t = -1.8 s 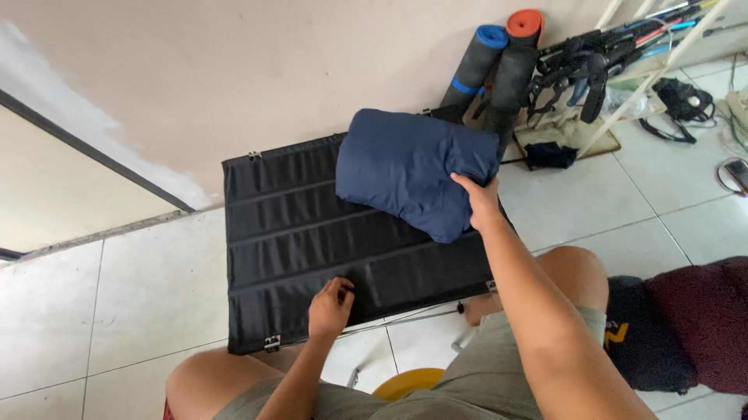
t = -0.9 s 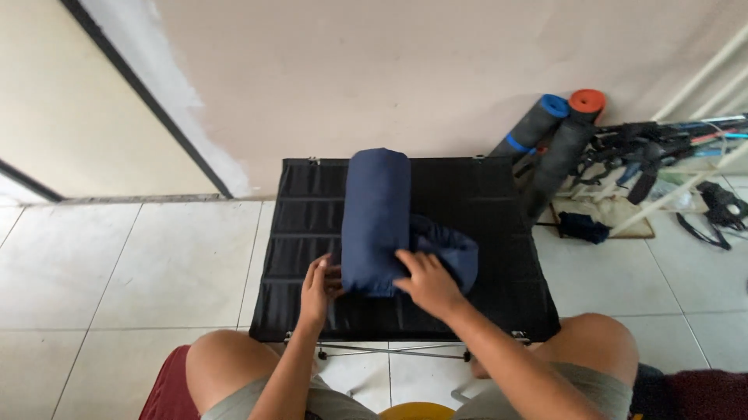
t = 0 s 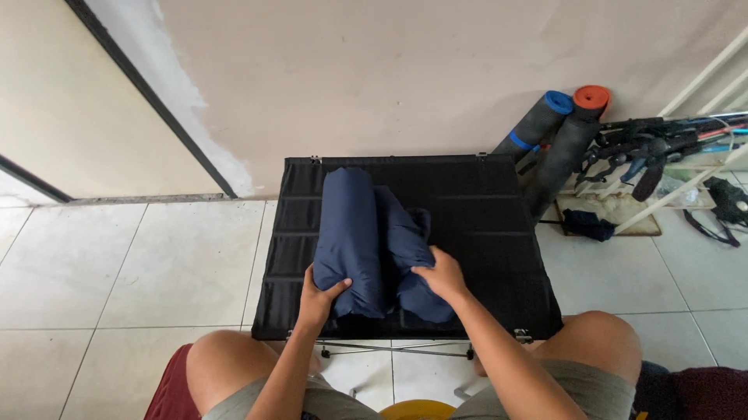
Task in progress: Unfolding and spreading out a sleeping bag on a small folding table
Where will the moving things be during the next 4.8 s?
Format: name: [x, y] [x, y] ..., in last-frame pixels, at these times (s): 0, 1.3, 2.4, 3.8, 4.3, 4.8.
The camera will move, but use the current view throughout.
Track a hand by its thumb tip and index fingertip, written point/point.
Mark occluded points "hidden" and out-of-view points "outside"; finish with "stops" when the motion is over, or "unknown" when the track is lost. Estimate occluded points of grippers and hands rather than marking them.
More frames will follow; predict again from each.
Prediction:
navy blue sleeping bag: [374, 245] [439, 255] [440, 262] [387, 251] [388, 266] [378, 272]
left hand: [354, 278]/[320, 260] [399, 319]/[376, 266] [413, 220]/[402, 182] [410, 318]/[411, 315] [372, 288]/[366, 242] [343, 276]/[339, 263]
right hand: [411, 267]/[418, 255] [493, 278]/[495, 260] unknown

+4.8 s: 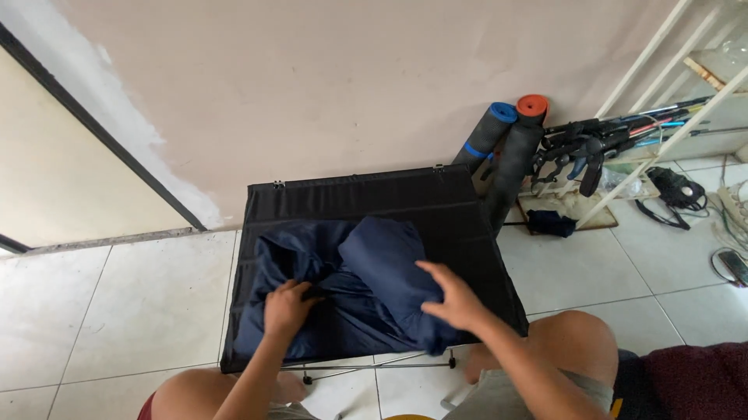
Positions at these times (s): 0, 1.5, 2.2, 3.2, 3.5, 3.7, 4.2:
navy blue sleeping bag: [348, 289] [366, 278] [353, 282] [353, 281] [353, 282] [359, 283] [369, 254]
left hand: [316, 298]/[311, 285] [314, 305]/[302, 286] [271, 311]/[268, 300] [269, 291]/[255, 266] [264, 285]/[280, 250] [269, 282]/[278, 266] [276, 213]/[267, 180]
right hand: [423, 304]/[417, 259] [484, 264]/[515, 254] [493, 282]/[508, 273] [464, 265]/[467, 241] [453, 295]/[440, 244] [459, 271]/[450, 249] [470, 169]/[474, 151]

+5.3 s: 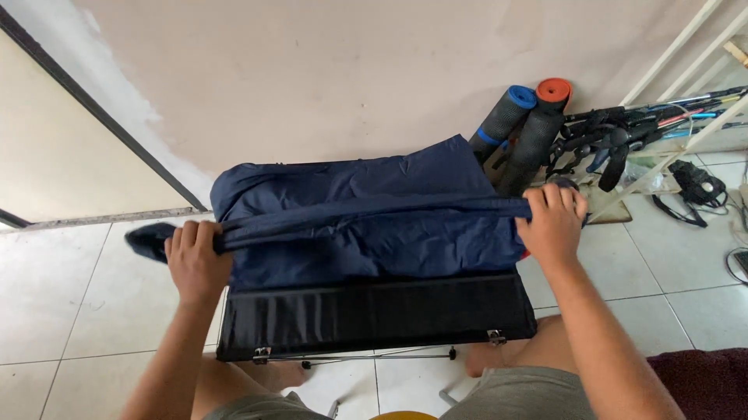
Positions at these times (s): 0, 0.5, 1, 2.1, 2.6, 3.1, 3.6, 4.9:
navy blue sleeping bag: [368, 218] [362, 232] [358, 232] [367, 236] stops
left hand: [221, 251]/[220, 236] [272, 312]/[274, 292] [417, 301]/[425, 281] [265, 267]/[238, 257] [368, 309]/[373, 284] [341, 275]/[346, 256] [446, 293]/[449, 279] [442, 292]/[435, 283]
right hand: [519, 219]/[524, 201] [508, 273]/[528, 240] [446, 305]/[436, 285] [503, 256]/[504, 257] [492, 265]/[499, 255] [503, 258]/[499, 256] [462, 280]/[457, 270] [459, 284]/[455, 273]

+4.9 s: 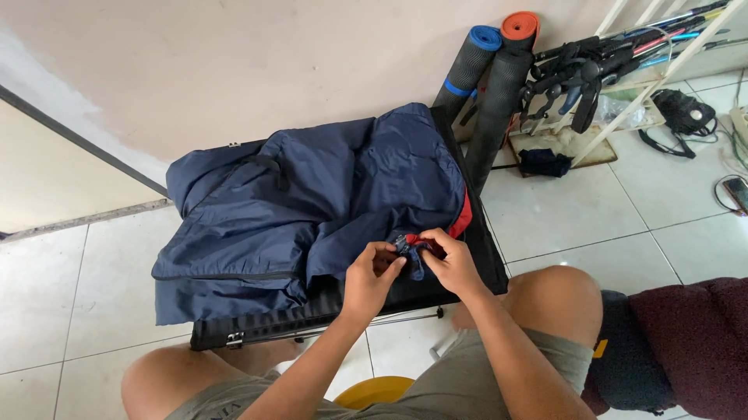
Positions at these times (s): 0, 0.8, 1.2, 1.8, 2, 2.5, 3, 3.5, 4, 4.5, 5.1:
navy blue sleeping bag: [321, 212] [320, 211] [318, 212] [319, 213] [323, 213] [329, 208] [318, 219] [331, 217] [332, 216] [329, 227] [330, 223]
left hand: [401, 260]/[394, 252] [405, 257]/[399, 261] [400, 254]/[396, 260] [382, 264]/[378, 270] [367, 267]/[362, 272] [304, 289]/[300, 297] [302, 320]/[281, 286] [270, 281]/[265, 271] [281, 260]/[275, 264] [324, 292]/[321, 283] [323, 303]/[315, 315]
right hand: [420, 249]/[415, 238] [416, 251]/[401, 240] [415, 250]/[403, 242] [467, 225]/[462, 216] [505, 214]/[507, 210] [521, 209]/[521, 212] [401, 259]/[398, 229] [381, 270]/[376, 261] [384, 269]/[387, 266] [367, 302]/[372, 295] [335, 310]/[328, 290]

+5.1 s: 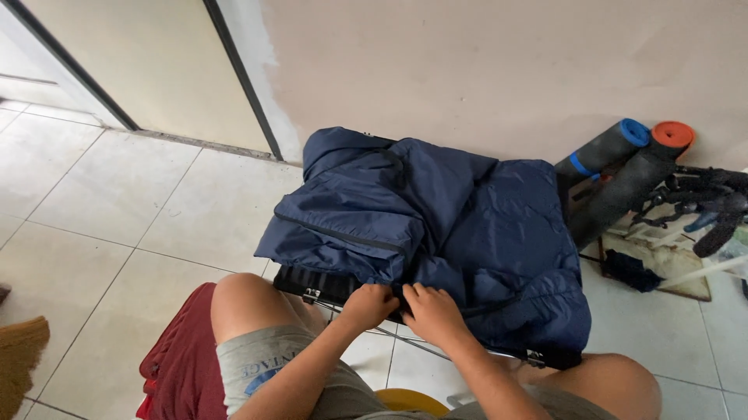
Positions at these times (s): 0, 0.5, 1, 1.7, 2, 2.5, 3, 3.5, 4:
left hand: [394, 300]/[382, 308] [316, 252]/[312, 255] [298, 240]/[297, 244] [257, 236]/[260, 239] [269, 235]/[271, 236] [288, 252]/[282, 226] [302, 264]/[314, 252] [322, 257]/[321, 262] [305, 245]/[309, 258]
right hand: [406, 311]/[406, 290] [442, 272]/[448, 280] [381, 280]/[385, 262] [328, 265]/[327, 261] [321, 272]/[327, 269] [347, 237]/[351, 239] [375, 209]/[386, 186] [399, 201]/[400, 198] [497, 277]/[502, 290]

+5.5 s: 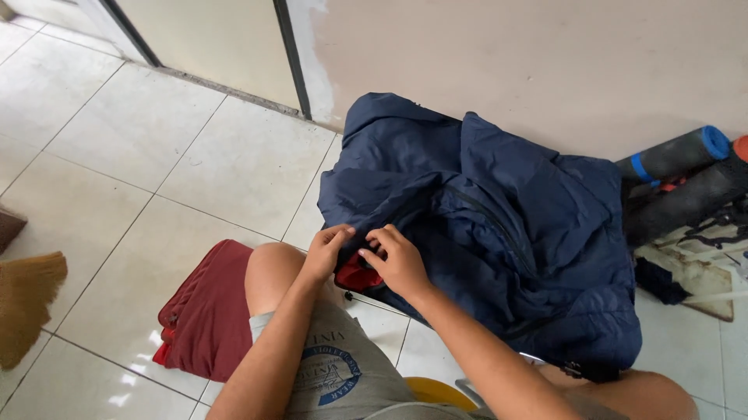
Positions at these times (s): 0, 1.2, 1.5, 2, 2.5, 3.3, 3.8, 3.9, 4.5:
left hand: [351, 229]/[357, 240] [375, 259]/[373, 234] [377, 258]/[369, 233] [310, 227]/[311, 217] [406, 259]/[415, 238] [376, 242]/[380, 208] [434, 284]/[434, 266] [429, 274]/[430, 267] [429, 266]/[431, 261]
right hand: [364, 252]/[367, 238] [377, 248]/[376, 251] [384, 243]/[385, 247] [473, 203]/[471, 211] [416, 259]/[422, 265] [478, 262]/[479, 268] [445, 273]/[449, 283] [446, 274]/[451, 284] [450, 270]/[455, 280]

